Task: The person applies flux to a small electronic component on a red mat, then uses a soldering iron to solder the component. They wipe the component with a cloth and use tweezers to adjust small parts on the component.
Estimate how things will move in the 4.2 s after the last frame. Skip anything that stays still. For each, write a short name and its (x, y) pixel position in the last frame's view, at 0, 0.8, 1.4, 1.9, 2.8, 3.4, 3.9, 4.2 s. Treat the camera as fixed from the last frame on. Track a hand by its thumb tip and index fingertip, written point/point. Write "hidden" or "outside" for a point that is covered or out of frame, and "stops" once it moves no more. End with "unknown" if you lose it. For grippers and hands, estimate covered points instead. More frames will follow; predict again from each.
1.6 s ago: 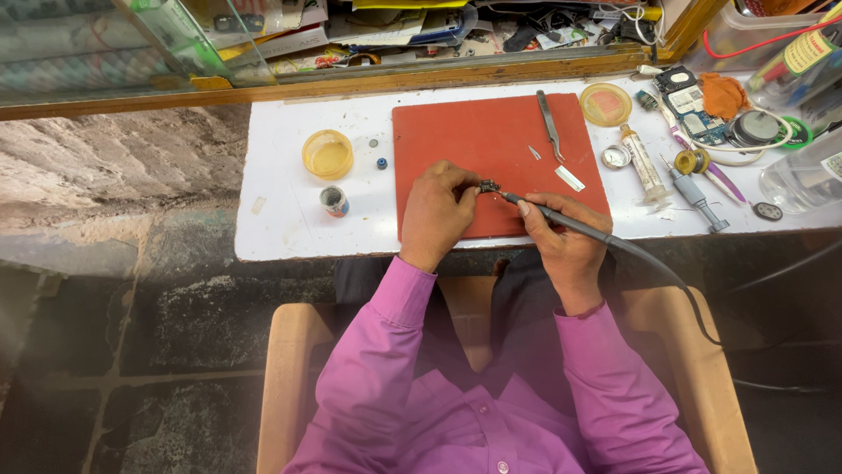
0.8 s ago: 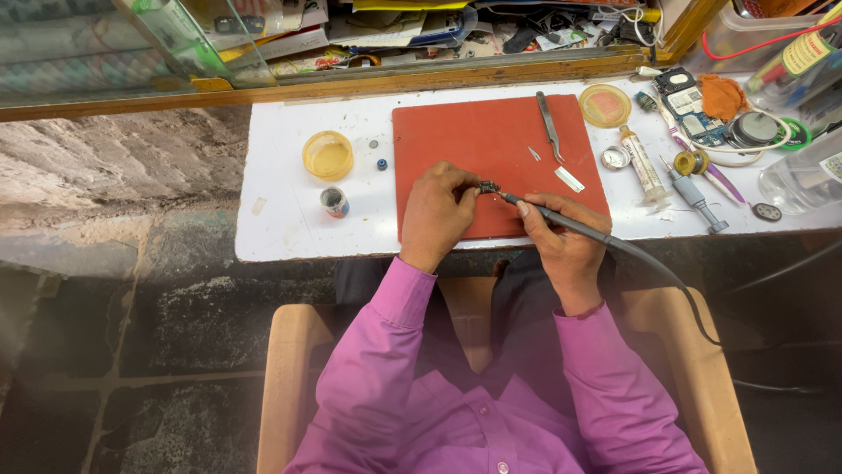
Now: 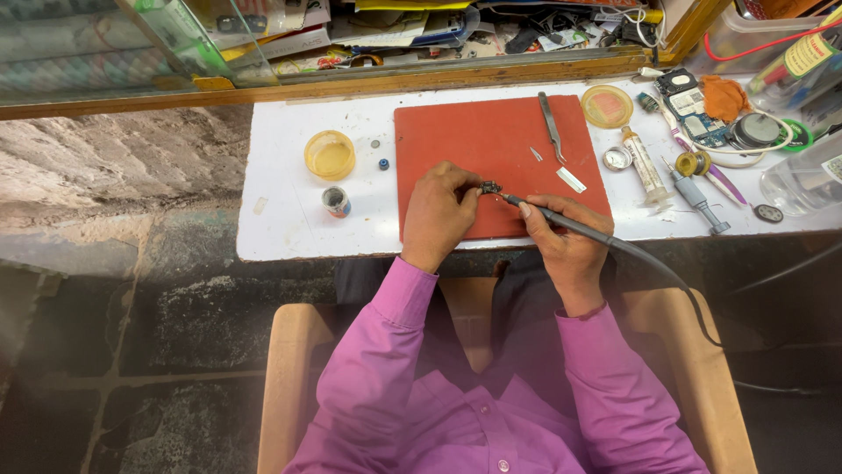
grey soldering iron: (563, 221) (563, 221) (563, 221) (564, 221) (697, 246) outside outside outside
right hand: (526, 205)/(531, 196) (526, 207)/(531, 196) (525, 205)/(531, 195) (526, 205)/(532, 196) (667, 231)/(666, 230) unknown

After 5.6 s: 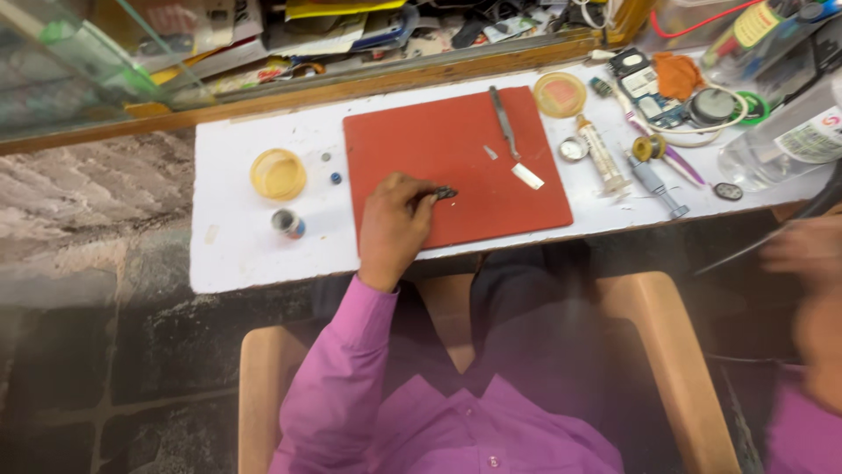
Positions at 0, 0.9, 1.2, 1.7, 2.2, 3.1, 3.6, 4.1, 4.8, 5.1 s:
tiny metallic component: (454, 204) (454, 204) (454, 204) (454, 204) (454, 204) (465, 203) hidden hidden (483, 178) (484, 178)

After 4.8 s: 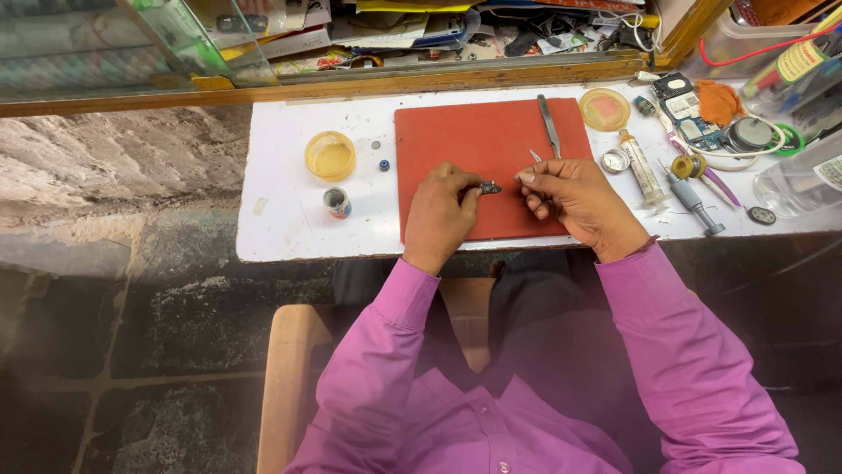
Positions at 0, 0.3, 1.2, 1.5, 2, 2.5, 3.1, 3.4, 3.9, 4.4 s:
right hand: (529, 176)/(523, 183) (535, 175)/(524, 180) (534, 183)/(525, 186) (525, 190)/(522, 184) (516, 191)/(519, 189) (526, 182)/(524, 184) (521, 196)/(513, 188) (535, 189)/(524, 180) (523, 193)/(524, 187) (531, 182)/(534, 175)

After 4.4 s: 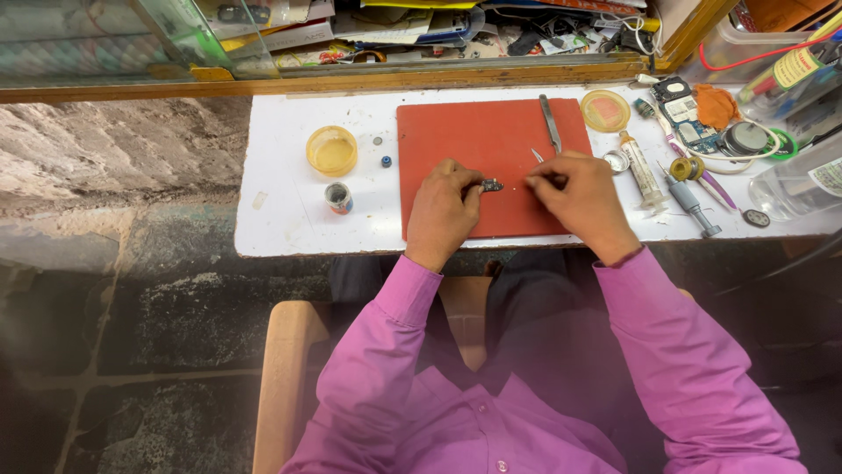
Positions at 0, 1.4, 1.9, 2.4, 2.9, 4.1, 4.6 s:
curved metal tweezers: (551, 128) (565, 112) (564, 253) (562, 286) outside (728, 77) (777, 110)
left hand: (478, 187)/(481, 180) (482, 181)/(481, 171) (519, 292)/(516, 282) (515, 318)/(510, 317) (520, 301)/(500, 310) (525, 305)/(522, 296) (509, 299)/(509, 277)
right hand: (533, 181)/(536, 174) (564, 122)/(563, 111) (548, 273)/(544, 257) (543, 308)/(540, 290) (757, 174)/(749, 179) (724, 90)/(745, 92) (720, 144)/(720, 137)

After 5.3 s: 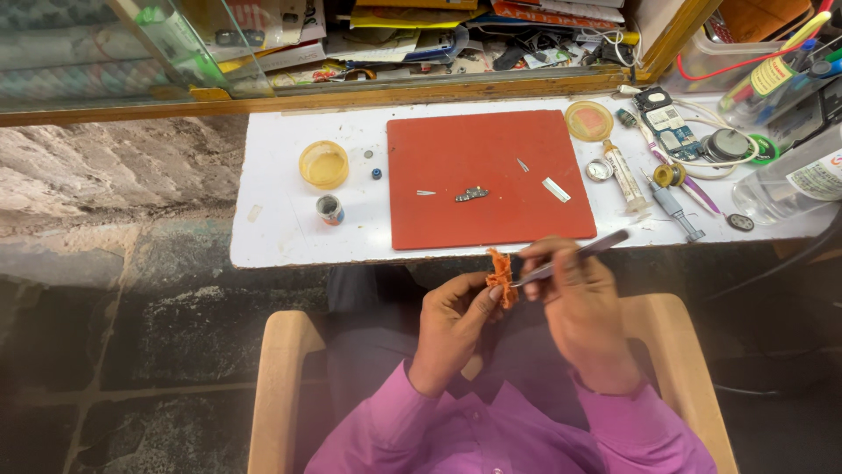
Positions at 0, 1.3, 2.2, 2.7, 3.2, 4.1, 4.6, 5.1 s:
curved metal tweezers: (568, 259) (560, 345) (577, 205) (571, 205) (571, 202) (567, 209) (546, 203) (545, 203)
orange cloth: (500, 279) (501, 300) (435, 125) (418, 163) (426, 155) (414, 148) stops
left hand: (494, 288)/(504, 281) (497, 319)/(502, 319) (425, 149)/(415, 122) (462, 206)/(457, 191) (436, 171)/(413, 146) (468, 203)/(462, 188) stops
right hand: (575, 251)/(540, 255) (527, 350)/(513, 336) (562, 200)/(550, 190) (552, 200)/(550, 189) (561, 201)/(560, 191) (563, 210)/(565, 193) (547, 207)/(549, 195) (546, 206)/(546, 195)

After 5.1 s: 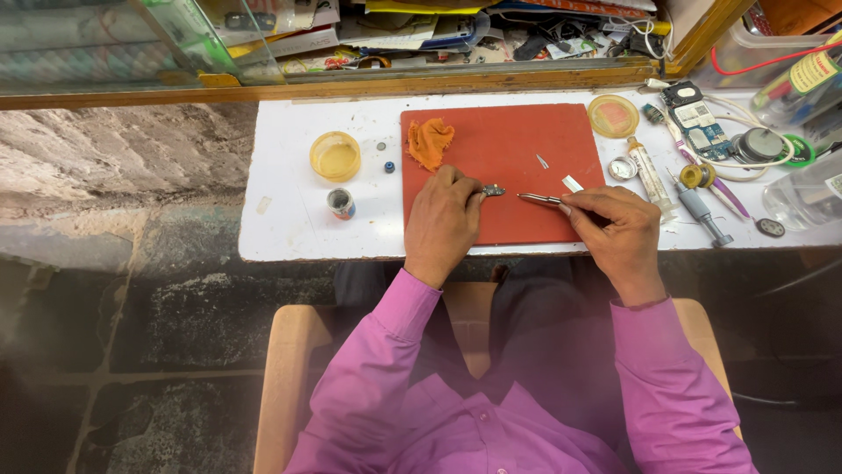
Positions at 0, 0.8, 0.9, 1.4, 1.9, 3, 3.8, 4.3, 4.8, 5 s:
small circuit board: (489, 191) (489, 190) (489, 189) (488, 189) (488, 191) (490, 195) (487, 200) (496, 203) (501, 199) (507, 197)
curved metal tweezers: (566, 203) (596, 196) (598, 195) (599, 194) (601, 195) (604, 197) (586, 203) (565, 201) stops
tiny metallic component: (518, 195) (560, 163) (566, 160) (569, 157) (572, 160) (577, 162) (544, 183) (518, 196) stops
left hand: (482, 196)/(478, 191) (483, 194)/(477, 191) (483, 194)/(477, 191) (482, 194)/(476, 191) (482, 194)/(476, 191) (483, 196)/(479, 191) (498, 213)/(471, 180) (498, 213)/(486, 187) (506, 217)/(492, 186) (506, 214)/(502, 182)
right hand: (567, 206)/(567, 194) (607, 193)/(599, 188) (611, 191)/(603, 187) (614, 191)/(605, 185) (615, 194)/(605, 189) (618, 195)/(607, 192) (595, 204)/(592, 195) (566, 203)/(567, 193) (563, 201)/(564, 195) (563, 202)/(562, 199)

